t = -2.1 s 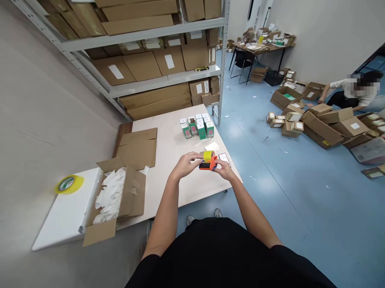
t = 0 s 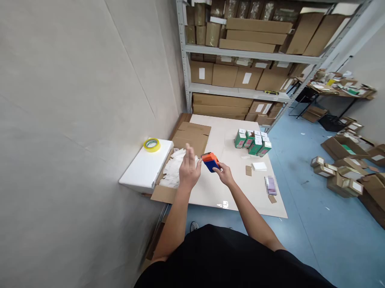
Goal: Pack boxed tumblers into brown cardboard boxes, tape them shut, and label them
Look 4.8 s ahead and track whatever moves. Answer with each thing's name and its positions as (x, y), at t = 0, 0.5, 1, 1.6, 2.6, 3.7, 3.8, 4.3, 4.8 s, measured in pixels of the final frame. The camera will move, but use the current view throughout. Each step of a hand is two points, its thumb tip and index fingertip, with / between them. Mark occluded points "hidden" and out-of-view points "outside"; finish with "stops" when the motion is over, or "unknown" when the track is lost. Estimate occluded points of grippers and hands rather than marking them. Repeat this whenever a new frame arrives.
orange and blue tape dispenser: (211, 162) (170, 160) (152, 167) (148, 164) stops
green and white tumbler box: (256, 146) (256, 146) (256, 146) (256, 146) (256, 146) (252, 145) (251, 147) (236, 158) (222, 172)
left hand: (202, 161)/(198, 148) (133, 172)/(123, 162) (112, 190)/(103, 182) (173, 157)/(171, 150) (253, 144)/(252, 138) (250, 148)/(250, 142) (250, 148)/(249, 143) (235, 156)/(234, 154) (219, 171)/(220, 168)
right hand: (214, 168)/(213, 166) (171, 166)/(171, 163) (153, 171)/(153, 168) (189, 158)/(188, 151) (263, 148)/(266, 143) (256, 147)/(256, 142) (256, 148)/(255, 144) (241, 157)/(239, 155) (224, 173)/(227, 168)

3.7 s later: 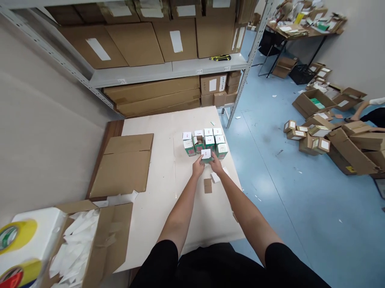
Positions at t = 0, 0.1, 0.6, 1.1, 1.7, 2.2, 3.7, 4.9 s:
green and white tumbler box: (206, 156) (205, 159) (183, 190) (169, 215) (173, 215) (171, 217) stops
left hand: (203, 164)/(202, 154) (201, 166)/(200, 157) (178, 193)/(178, 188) (161, 221)/(163, 213) (168, 223)/(169, 212) (168, 224)/(166, 216) (168, 220)/(167, 206) (169, 225)/(168, 206)
right hand: (210, 162)/(210, 151) (209, 164)/(209, 155) (188, 191)/(186, 185) (170, 219)/(177, 206) (176, 229)/(178, 211) (175, 231)/(175, 211) (174, 229)/(178, 211) (175, 213)/(177, 213)

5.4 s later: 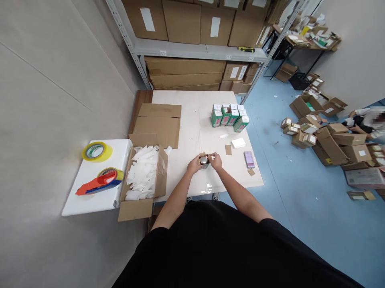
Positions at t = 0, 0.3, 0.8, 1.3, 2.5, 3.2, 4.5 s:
pink tumbler: (204, 160) (203, 160) (205, 154) (214, 137) (219, 128) (215, 129) (211, 131)
left hand: (203, 167)/(200, 155) (205, 167)/(202, 156) (202, 168)/(201, 156) (196, 137)/(195, 130) (224, 123)/(198, 98) (222, 123)/(188, 103) (215, 121)/(190, 103)
right hand: (209, 159)/(210, 156) (202, 164)/(205, 160) (209, 152)/(211, 146) (214, 128)/(211, 113) (217, 147)/(226, 118) (214, 146)/(226, 120) (211, 145)/(223, 120)

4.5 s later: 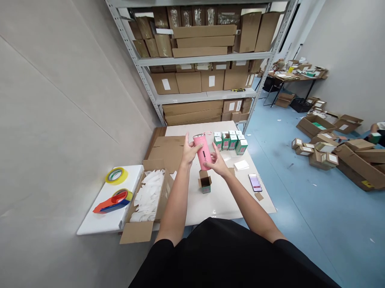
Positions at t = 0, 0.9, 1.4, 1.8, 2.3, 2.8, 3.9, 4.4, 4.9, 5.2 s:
pink tumbler: (203, 151) (205, 157) (205, 165) (202, 171) (204, 178) (205, 184) hidden hidden hidden hidden
left hand: (204, 143)/(186, 132) (207, 149)/(192, 137) (202, 155)/(202, 149) (204, 169)/(199, 158) (206, 176)/(204, 169) (208, 186)/(205, 179) (204, 183)/(204, 177) (205, 183)/(205, 178) (204, 183)/(205, 177) (202, 184)/(204, 181)
right hand: (203, 163)/(213, 142) (203, 166)/(211, 146) (204, 174)/(208, 154) (211, 178)/(211, 172) (210, 182)/(214, 185) (210, 186)/(213, 187) unknown

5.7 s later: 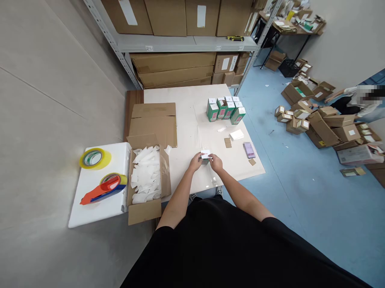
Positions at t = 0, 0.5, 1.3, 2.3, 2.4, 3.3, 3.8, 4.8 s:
orange and blue tape dispenser: (105, 189) (105, 189) (105, 189) (113, 190) (113, 189) (207, 143) (238, 160) (243, 164)
green and white tumbler box: (205, 158) (205, 157) (190, 143) stops
left hand: (202, 160)/(205, 154) (204, 161)/(205, 153) (190, 147)/(189, 140) (82, 225)/(72, 218) (74, 237)/(64, 229) (172, 149)/(171, 142) (210, 153)/(210, 148) (185, 150)/(183, 142)
right hand: (210, 159)/(207, 157) (208, 163)/(206, 155) (196, 152)/(191, 142) (117, 196)/(116, 193) (122, 193)/(119, 193) (210, 151)/(207, 148) (241, 165)/(240, 161) (211, 141)/(208, 133)

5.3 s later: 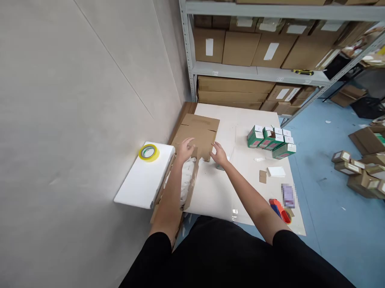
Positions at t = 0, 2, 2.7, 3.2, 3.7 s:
flattened brown cardboard box: (196, 136) (214, 108) (252, 89) (264, 123) (249, 166)
right hand: (211, 153)/(211, 144) (235, 122)/(241, 120) (272, 131)/(277, 128) (292, 159)/(297, 157) unknown

